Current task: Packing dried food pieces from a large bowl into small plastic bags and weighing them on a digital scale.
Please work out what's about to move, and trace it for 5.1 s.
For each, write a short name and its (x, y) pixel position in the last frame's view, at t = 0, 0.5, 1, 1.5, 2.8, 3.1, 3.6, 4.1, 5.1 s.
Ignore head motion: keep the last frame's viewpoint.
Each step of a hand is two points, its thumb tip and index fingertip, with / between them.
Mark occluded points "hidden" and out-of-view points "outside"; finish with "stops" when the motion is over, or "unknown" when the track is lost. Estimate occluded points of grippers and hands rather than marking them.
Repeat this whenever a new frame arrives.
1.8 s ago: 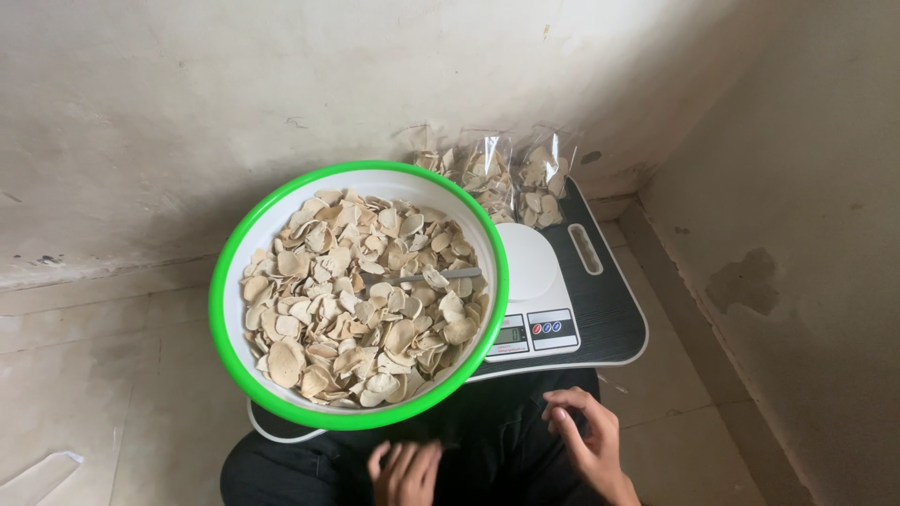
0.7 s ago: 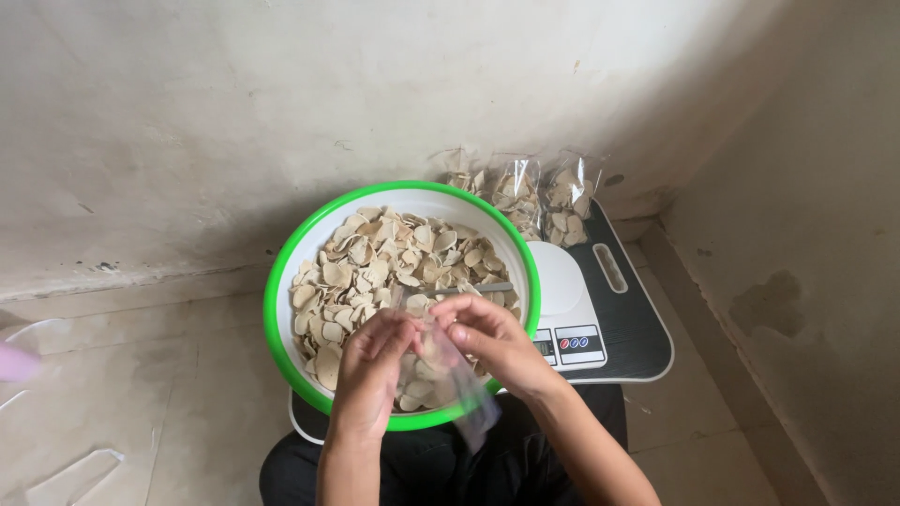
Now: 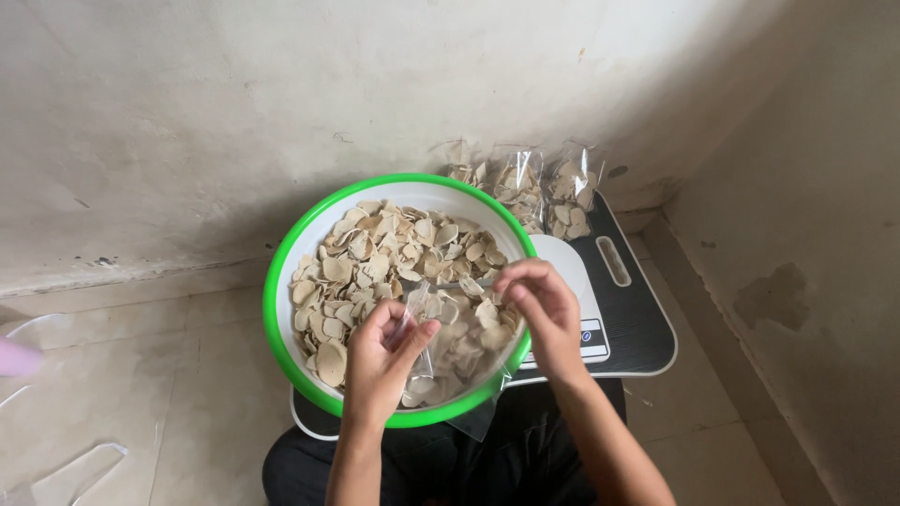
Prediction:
small clear plastic bag: (453, 354) (449, 377) (438, 371) (433, 295) (418, 296) (393, 292) (376, 290) (343, 282) (343, 289)
metal spoon: (453, 285) (453, 285) (453, 285) hidden hidden hidden hidden (487, 318) (454, 359)
left hand: (438, 328)/(422, 334) (423, 316)/(433, 333) (433, 321)/(433, 330) (457, 329)/(407, 263) (410, 314)/(422, 254) (404, 324)/(377, 259) (395, 327)/(357, 264) (379, 314)/(300, 265) (379, 319)/(293, 270)
right hand: (502, 298)/(493, 288) (437, 362)/(436, 337) (442, 367)/(445, 355) (441, 302)/(447, 294) (441, 298)/(417, 296) (458, 270)/(452, 261) (453, 264)/(458, 258) (500, 333)/(499, 340) (478, 350)/(453, 339)

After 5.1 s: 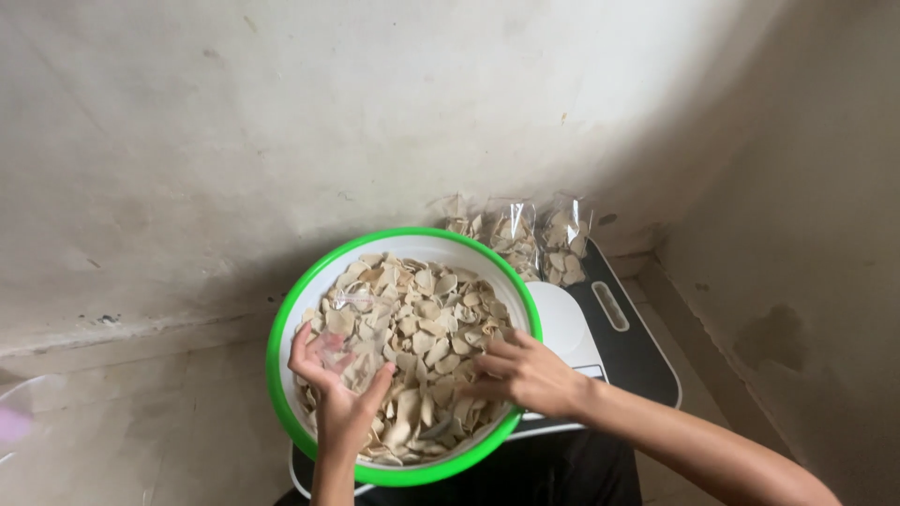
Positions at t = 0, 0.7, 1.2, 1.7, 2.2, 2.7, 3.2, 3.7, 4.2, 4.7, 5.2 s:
small clear plastic bag: (352, 337) (355, 333) (353, 342) (388, 324) (382, 312) (367, 299) (373, 306) (384, 302) (385, 283) (398, 290) (382, 287)
metal spoon: (461, 403) (426, 408) (404, 370) (470, 266) (451, 332) (461, 331) (421, 250) (492, 306) (468, 355) (456, 278) (465, 202)
left hand: (387, 366)/(304, 321) (390, 362)/(297, 323) (391, 361)/(299, 328) (403, 351)/(353, 298) (396, 344)/(352, 285) (390, 335)/(329, 284) (404, 337)/(343, 279) (403, 331)/(356, 276) (408, 318)/(358, 267) (427, 326)/(369, 265) (405, 313)/(345, 258)
right hand: (484, 393)/(459, 383) (461, 394)/(436, 383) (427, 363)/(408, 348) (487, 267)/(475, 262) (461, 331)/(451, 330) (479, 312)/(466, 323) (438, 238)/(425, 238) (506, 296)/(492, 303) (489, 344)/(470, 350) (486, 263)/(463, 270) (499, 212)/(481, 204)

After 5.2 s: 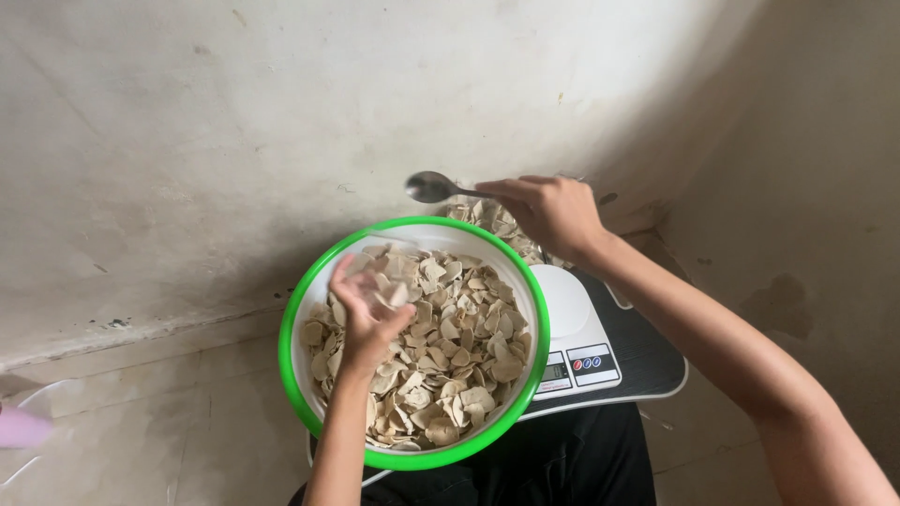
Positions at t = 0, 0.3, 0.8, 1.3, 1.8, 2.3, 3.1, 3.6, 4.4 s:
small clear plastic bag: (385, 278) (364, 277) (369, 288) (374, 285) (380, 280) (384, 287) (390, 288) (385, 284) (377, 281)
metal spoon: (464, 191) (468, 294) (458, 339) (445, 351) (449, 263) (403, 226) (445, 359) (454, 348) (433, 188)
left hand: (409, 304)/(347, 251) (397, 305)/(328, 256) (404, 311)/(339, 260) (399, 313)/(339, 262) (412, 315)/(343, 260) (421, 315)/(357, 255) (408, 321)/(361, 264) (407, 317)/(353, 262) (409, 306)/(334, 252)
right hand: (498, 200)/(480, 192) (491, 286)/(474, 288) (475, 330)/(460, 334) (468, 334)/(453, 342) (481, 243)/(459, 254) (445, 225)/(422, 216) (473, 351)/(452, 353) (479, 329)/(460, 336) (478, 201)/(452, 188)

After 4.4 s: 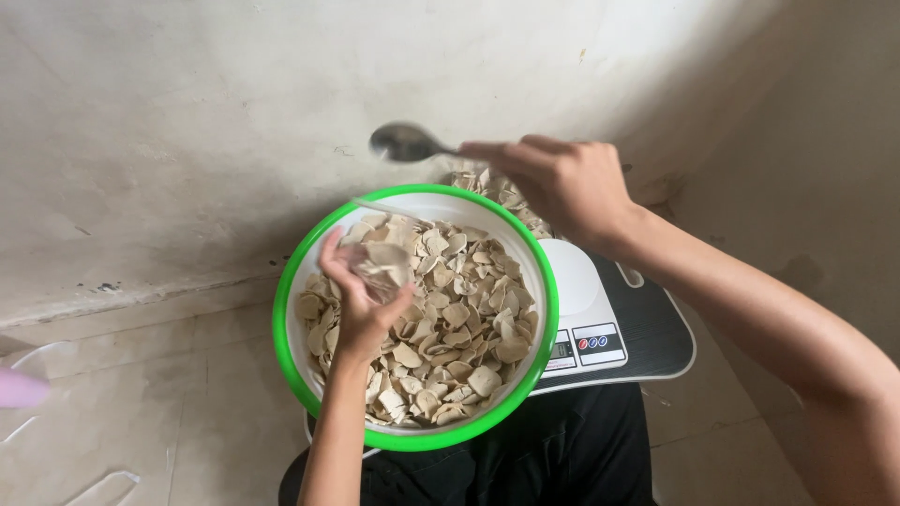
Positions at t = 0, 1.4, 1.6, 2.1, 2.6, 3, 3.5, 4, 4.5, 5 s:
small clear plastic bag: (382, 253) (373, 256) (372, 256) (377, 258) (373, 255) (373, 255) (369, 252) (374, 254) (363, 257) (382, 262)
metal spoon: (447, 150) (450, 337) (455, 295) (411, 200) (488, 245) (467, 304) (463, 303) (409, 191) (460, 193) (427, 330)
left hand: (417, 281)/(335, 220) (408, 285)/(333, 231) (412, 285)/(331, 234) (415, 285)/(342, 228) (409, 288)/(336, 232) (406, 287)/(337, 231) (405, 286)/(332, 232) (411, 289)/(341, 231) (397, 282)/(322, 228) (404, 293)/(343, 236)
right hand: (498, 167)/(469, 151) (483, 316)/(460, 326) (496, 270)/(470, 280) (461, 199)/(430, 196) (514, 252)/(495, 252) (491, 295)/(473, 298) (503, 281)/(477, 290) (454, 193)/(426, 188) (491, 204)/(471, 197) (452, 326)/(436, 327)

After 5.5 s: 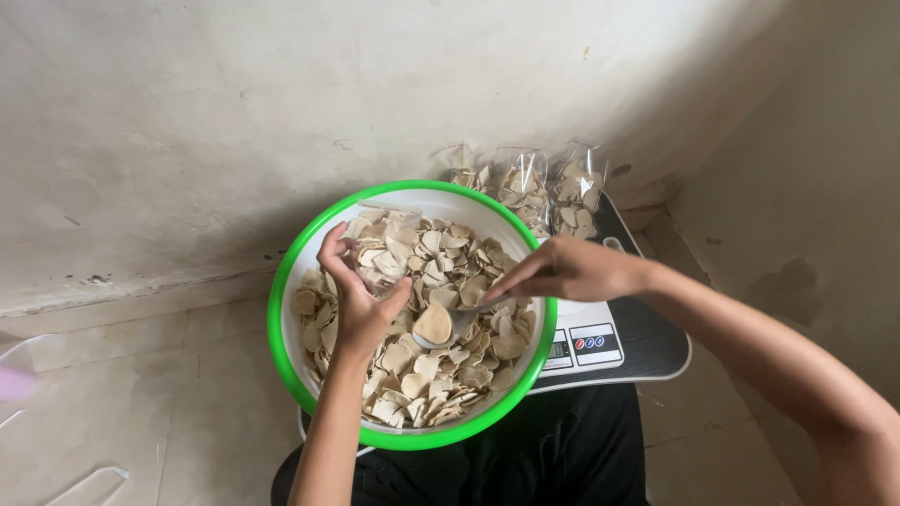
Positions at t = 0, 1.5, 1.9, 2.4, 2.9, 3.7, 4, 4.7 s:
small clear plastic bag: (381, 254) (420, 246) (441, 259) (476, 299) (477, 303) (466, 342) (456, 350) (528, 268)
metal spoon: (472, 311) (491, 312) stops
left hand: (408, 286)/(343, 226) (463, 267)/(402, 228) (467, 298)/(435, 245) (484, 307)/(483, 263) (487, 349)/(473, 300) (452, 345)/(456, 325) (444, 352)/(452, 345) (361, 346)/(350, 322)
right hand: (513, 286)/(492, 295) (456, 290)/(451, 254) (473, 267)/(473, 255) (468, 360)/(471, 294) (495, 342)/(483, 312) (495, 332)/(483, 310) (486, 348)/(479, 324) (563, 257)/(566, 255)

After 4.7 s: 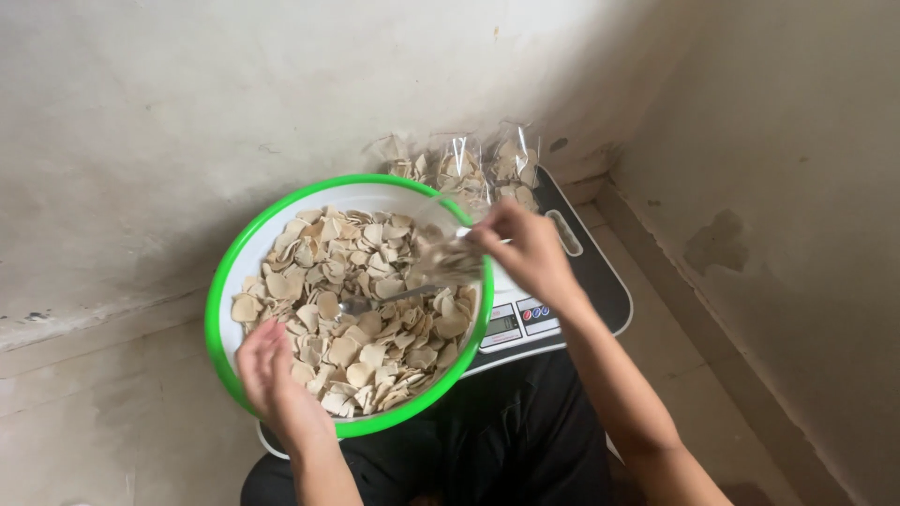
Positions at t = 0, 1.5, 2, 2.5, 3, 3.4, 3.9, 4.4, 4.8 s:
small clear plastic bag: (447, 249) (504, 257) (504, 257) (533, 229) (371, 297) (343, 307) (353, 304) (380, 313) (343, 336)
right hand: (478, 234)/(481, 232) (557, 282)/(564, 278) (540, 248)/(549, 257) (564, 220)/(562, 219) (408, 266)/(399, 258) (448, 337)/(450, 300) (452, 321)/(445, 304) (372, 292)/(377, 256) (392, 353)/(363, 297)

